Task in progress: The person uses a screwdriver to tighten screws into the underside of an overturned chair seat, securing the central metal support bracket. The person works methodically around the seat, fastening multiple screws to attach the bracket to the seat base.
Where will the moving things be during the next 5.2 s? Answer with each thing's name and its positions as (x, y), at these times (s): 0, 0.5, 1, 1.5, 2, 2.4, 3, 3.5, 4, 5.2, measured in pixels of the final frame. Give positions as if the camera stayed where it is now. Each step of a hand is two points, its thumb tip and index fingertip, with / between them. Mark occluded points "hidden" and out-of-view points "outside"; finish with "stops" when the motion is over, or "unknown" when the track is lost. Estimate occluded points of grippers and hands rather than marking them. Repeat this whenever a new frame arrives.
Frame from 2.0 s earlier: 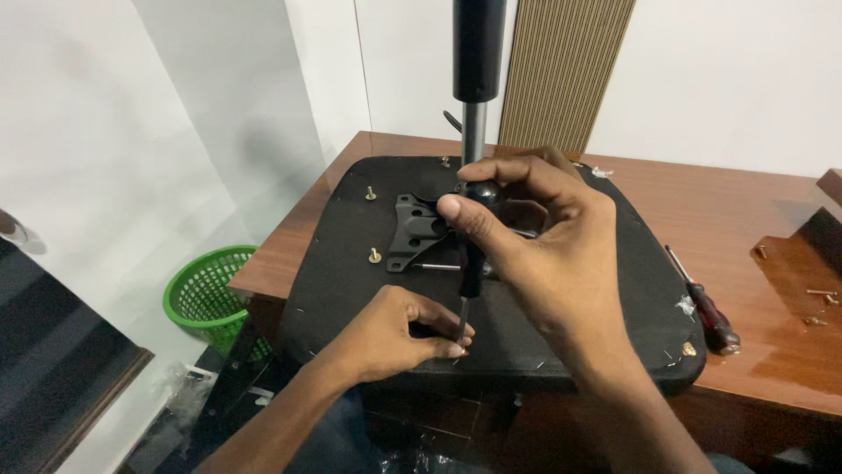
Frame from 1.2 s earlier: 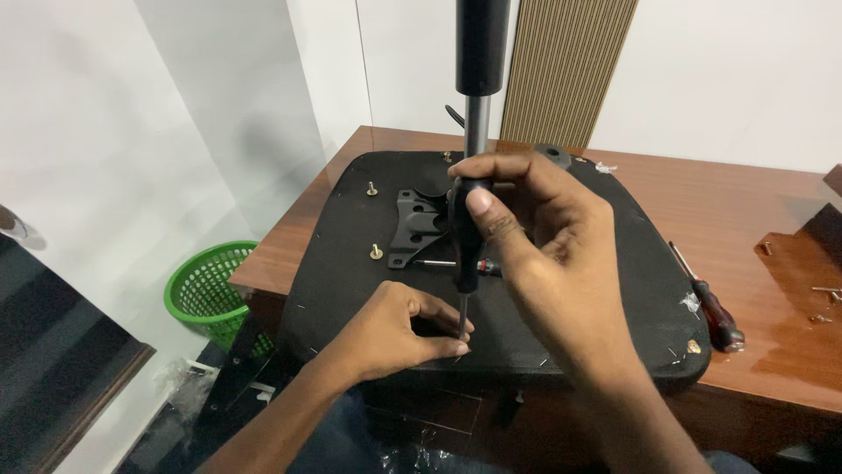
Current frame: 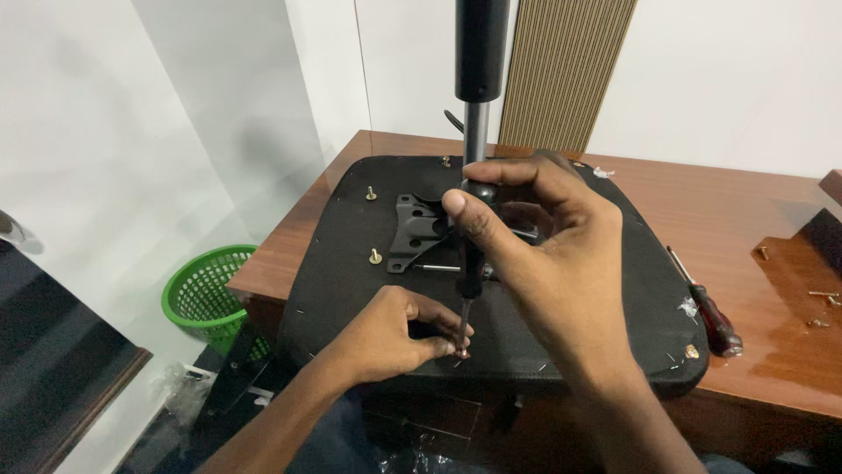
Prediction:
right hand: (456, 206)/(471, 180) (468, 200)/(463, 162) (471, 200)/(461, 182) (476, 201)/(470, 175) (483, 200)/(465, 186) (484, 195)/(470, 176) (449, 205)/(459, 190) (464, 202)/(470, 186) (466, 205)/(474, 183) (486, 196)/(471, 184)

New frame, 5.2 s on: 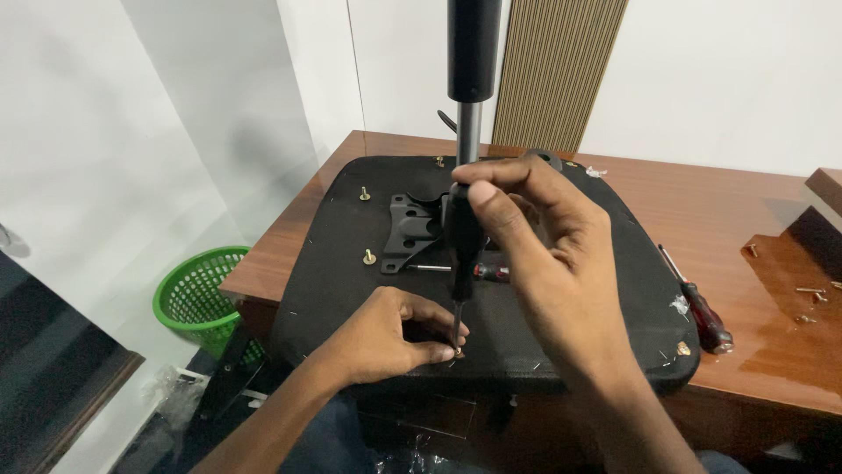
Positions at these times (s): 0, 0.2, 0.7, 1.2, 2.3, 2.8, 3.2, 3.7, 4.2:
right hand: (478, 196)/(463, 185) (471, 208)/(472, 190) (476, 198)/(465, 182) (459, 212)/(461, 192) (476, 201)/(478, 182) (466, 196)/(480, 173) (454, 206)/(473, 178) (480, 200)/(476, 175) (475, 206)/(474, 179)

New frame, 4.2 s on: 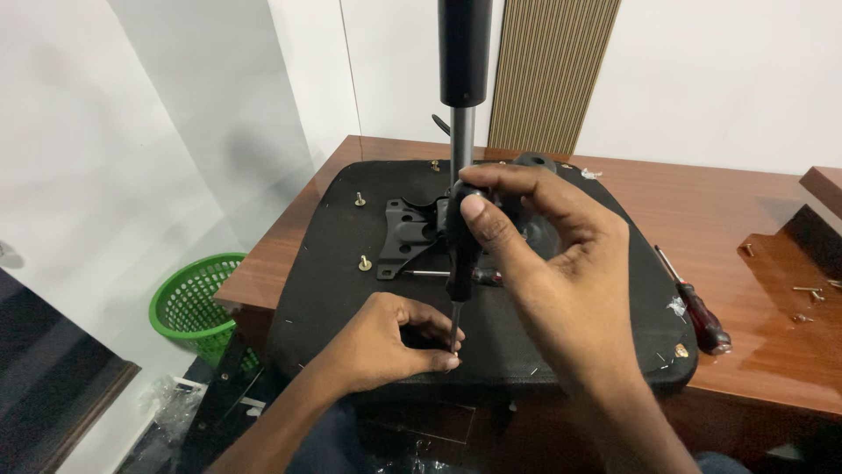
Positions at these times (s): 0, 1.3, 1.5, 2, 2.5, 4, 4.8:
right hand: (468, 212)/(466, 184) (454, 201)/(466, 184) (474, 206)/(469, 183) (477, 196)/(472, 177) (479, 200)/(471, 180) (454, 216)/(466, 190) (471, 212)/(467, 188)

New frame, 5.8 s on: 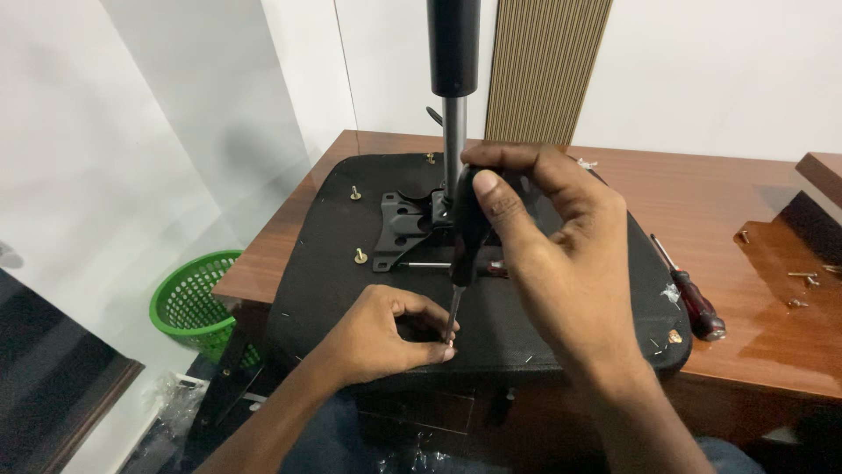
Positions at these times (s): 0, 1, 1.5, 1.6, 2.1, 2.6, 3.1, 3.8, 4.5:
right hand: (481, 189)/(473, 170) (463, 192)/(449, 172) (481, 185)/(469, 165) (458, 182)/(465, 171) (450, 187)/(455, 171) (429, 203)/(445, 175) (449, 190)/(445, 167) (427, 201)/(443, 187) (456, 187)/(454, 159)

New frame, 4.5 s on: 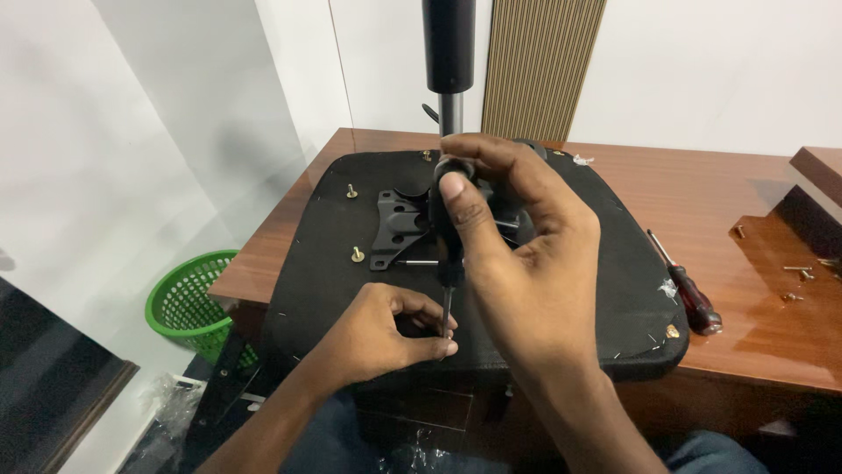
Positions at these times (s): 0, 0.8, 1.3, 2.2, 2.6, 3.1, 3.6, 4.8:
black-handled screwdriver: (451, 248) (447, 258) (453, 248) (487, 232) (563, 224) (593, 232) stops
left hand: (452, 351)/(449, 330) (453, 352)/(450, 329) (451, 353)/(450, 330) (450, 353)/(448, 329) (455, 350)/(450, 330) (561, 304)/(566, 281) (567, 307)/(571, 305) (562, 334)/(570, 308)
right hand: (450, 184)/(449, 155) (410, 206)/(435, 177) (446, 186)/(452, 168) (494, 175)/(509, 136) (579, 164)/(588, 127) (592, 175)/(620, 142) (582, 174)/(618, 151) (582, 168)/(605, 148)

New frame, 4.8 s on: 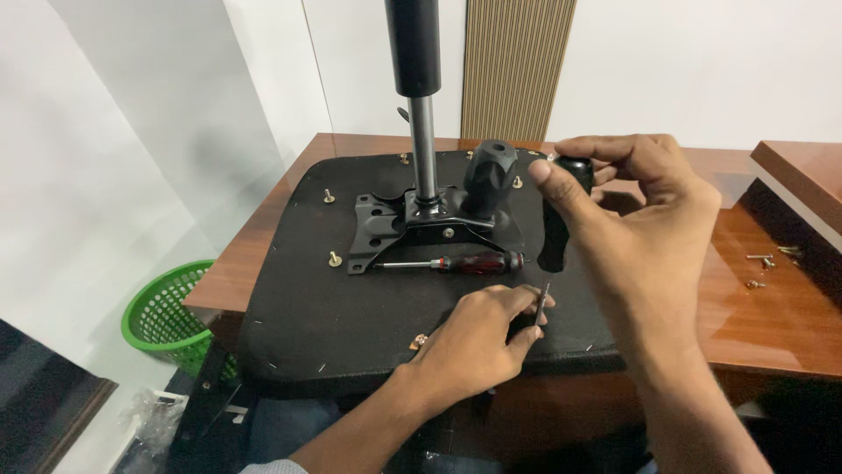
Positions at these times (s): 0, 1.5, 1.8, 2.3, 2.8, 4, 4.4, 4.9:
right hand: (544, 173)/(566, 153) (544, 171)/(556, 160) (579, 170)/(563, 156) (580, 163)/(572, 146) (585, 165)/(578, 149) (558, 179)/(575, 158) (559, 173)/(580, 152) (561, 172)/(558, 159)

